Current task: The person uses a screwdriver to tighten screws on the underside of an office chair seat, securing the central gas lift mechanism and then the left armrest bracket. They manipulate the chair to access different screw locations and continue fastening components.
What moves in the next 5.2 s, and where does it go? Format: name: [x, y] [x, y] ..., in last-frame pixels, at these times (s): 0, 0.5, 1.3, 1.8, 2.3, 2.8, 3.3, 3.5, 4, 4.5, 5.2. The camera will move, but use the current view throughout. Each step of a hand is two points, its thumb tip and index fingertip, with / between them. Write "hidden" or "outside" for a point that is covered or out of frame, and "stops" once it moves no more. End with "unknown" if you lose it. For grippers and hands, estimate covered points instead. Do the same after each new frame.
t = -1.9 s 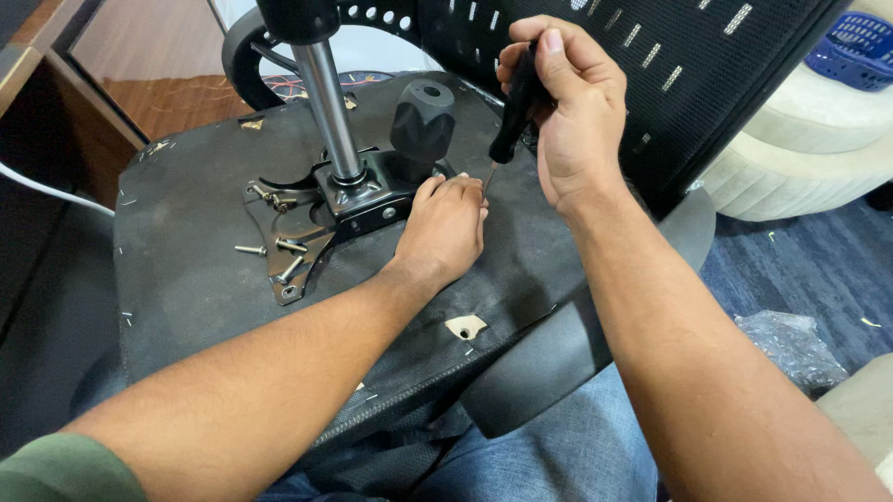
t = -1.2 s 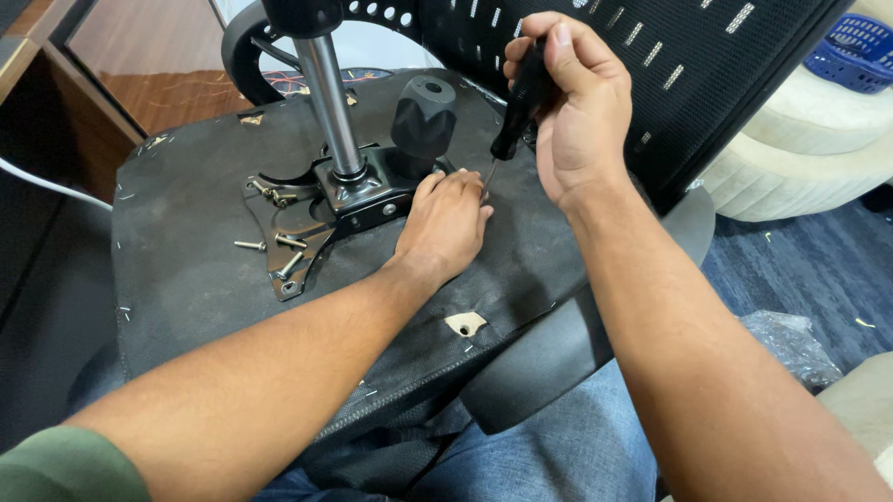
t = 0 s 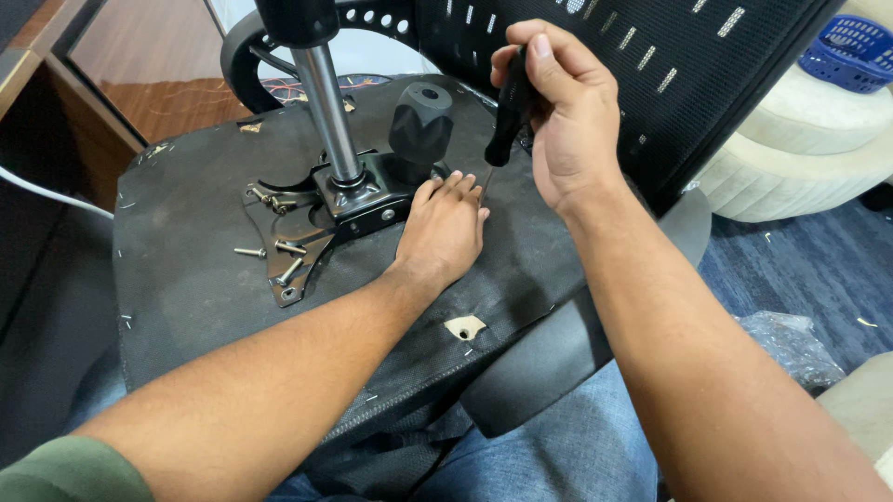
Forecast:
right hand: [536, 45]/[515, 36] [522, 39]/[521, 32] [523, 46]/[530, 40] [551, 35]/[527, 34] [524, 43]/[526, 39] [549, 31]/[525, 31] [550, 37]/[524, 22] [550, 23]/[531, 32] [556, 31]/[525, 31] [523, 40]/[521, 32] [537, 49]/[533, 43]

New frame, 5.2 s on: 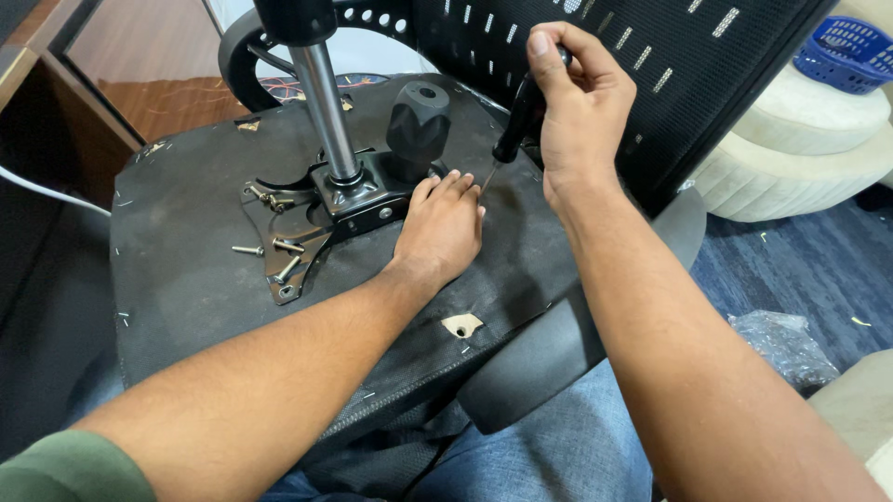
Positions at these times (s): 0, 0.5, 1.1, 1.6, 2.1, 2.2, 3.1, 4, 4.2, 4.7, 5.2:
left hand: [480, 209]/[472, 189] [478, 210]/[473, 189] [479, 210]/[473, 188] [478, 208]/[473, 188] [477, 208]/[472, 188] [478, 208]/[473, 187] [478, 208]/[473, 188] [477, 207]/[472, 189] [477, 208]/[473, 190] [479, 204]/[468, 163] [478, 202]/[481, 156]
right hand: [537, 49]/[533, 43] [553, 29]/[536, 39] [557, 16]/[517, 27] [537, 27]/[523, 24] [532, 41]/[531, 53] [524, 43]/[537, 44] [518, 38]/[517, 30] [539, 32]/[521, 23] [561, 24]/[526, 20] [537, 35]/[531, 31] [569, 29]/[527, 45]

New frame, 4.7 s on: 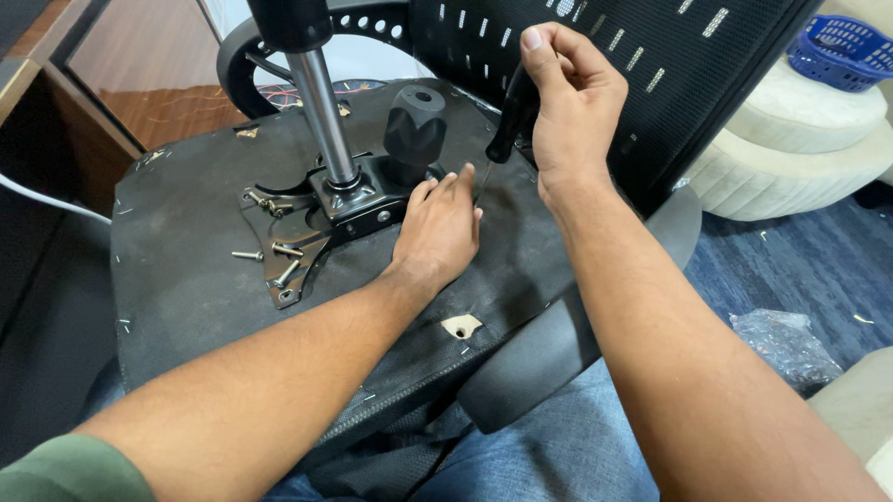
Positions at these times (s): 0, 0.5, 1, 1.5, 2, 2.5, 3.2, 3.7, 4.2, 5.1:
black-handled screwdriver: [511, 121] [503, 124] [514, 126] [535, 128] [514, 125] [508, 127] [504, 117] [511, 126] [520, 121] [519, 122]
left hand: [476, 207]/[465, 166] [475, 204]/[477, 158] [477, 211]/[487, 186] [475, 211]/[487, 193] stops
right hand: [529, 38]/[523, 35] [560, 32]/[520, 48] [550, 8]/[536, 56] [601, 27]/[564, 55] [560, 7]/[530, 59] [535, 20]/[526, 80] [553, 19]/[509, 34] [548, 11]/[526, 65] [579, 23]/[535, 50] [571, 26]/[538, 57]

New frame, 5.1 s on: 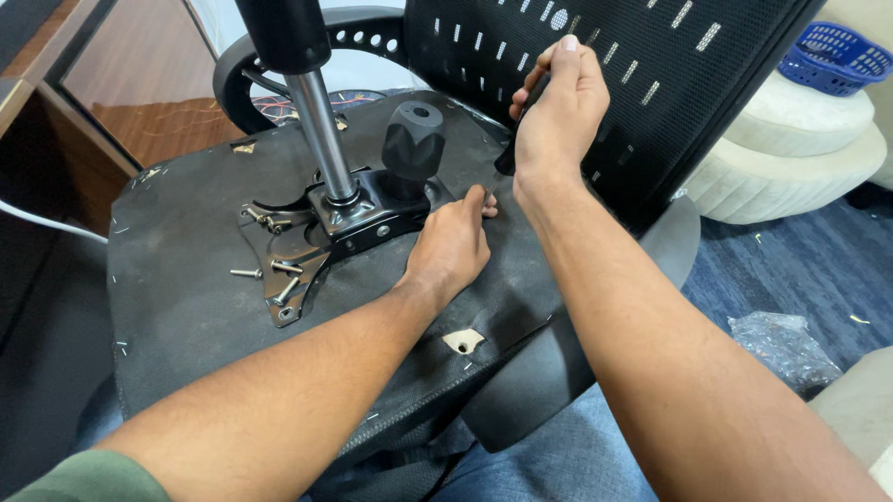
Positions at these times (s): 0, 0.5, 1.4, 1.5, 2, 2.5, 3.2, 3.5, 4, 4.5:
black-handled screwdriver: [520, 134] [504, 131] [514, 131] [517, 131] [510, 132] [498, 132] [495, 129] [510, 131] stops
right hand: [571, 39]/[538, 69] [536, 40]/[507, 58] [559, 37]/[521, 61] [563, 42]/[526, 64] [541, 35]/[519, 65] [542, 32]/[505, 55] [518, 43]/[496, 32] [555, 35]/[528, 57] [560, 35]/[519, 47] [526, 39]/[509, 41]

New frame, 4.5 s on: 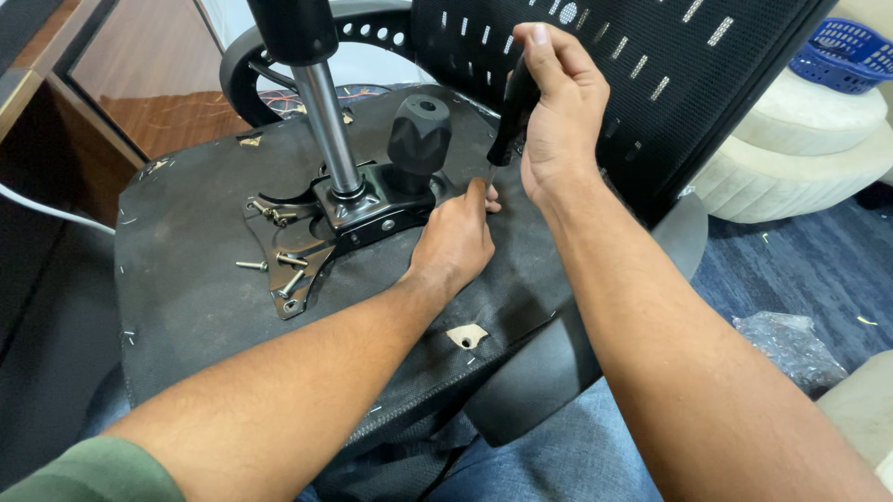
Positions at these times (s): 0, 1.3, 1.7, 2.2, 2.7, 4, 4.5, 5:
black-handled screwdriver: [511, 124] [506, 128] [503, 125] [514, 125] [505, 126] [488, 131] [504, 130] [517, 135]
right hand: [535, 33]/[518, 36] [510, 35]/[507, 36] [530, 36]/[506, 31] [531, 31]/[520, 35] [556, 31]/[514, 53] [524, 30]/[482, 52] [532, 30]/[504, 58] [566, 21]/[535, 75]

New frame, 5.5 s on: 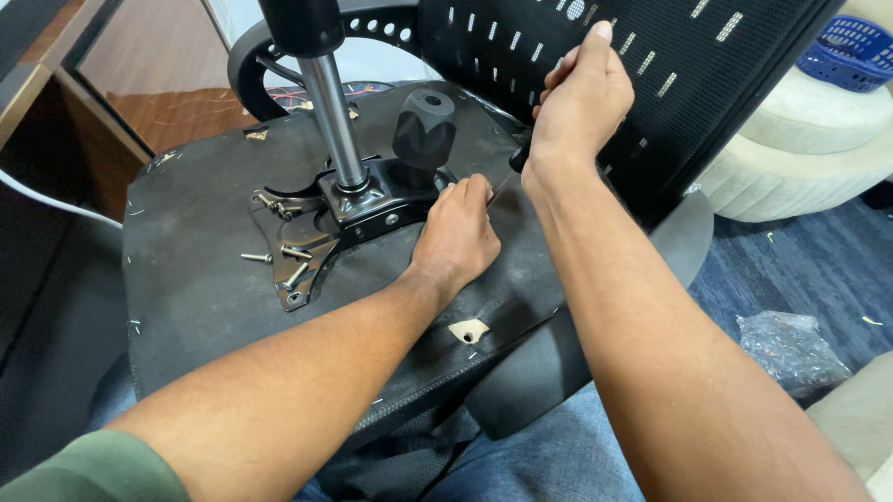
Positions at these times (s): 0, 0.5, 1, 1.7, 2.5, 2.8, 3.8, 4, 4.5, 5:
black-handled screwdriver: [541, 134] [516, 128] [516, 123] [516, 123] [513, 122] [520, 121] [511, 120] [511, 120] [510, 122] [504, 118]
right hand: [605, 29]/[563, 75] [580, 8]/[536, 65] [562, 27]/[518, 47] [548, 24]/[525, 60] [544, 21]/[521, 59] [551, 20]/[519, 43] [535, 35]/[508, 40] [541, 23]/[510, 34] [525, 31]/[510, 46] [552, 24]/[504, 40]

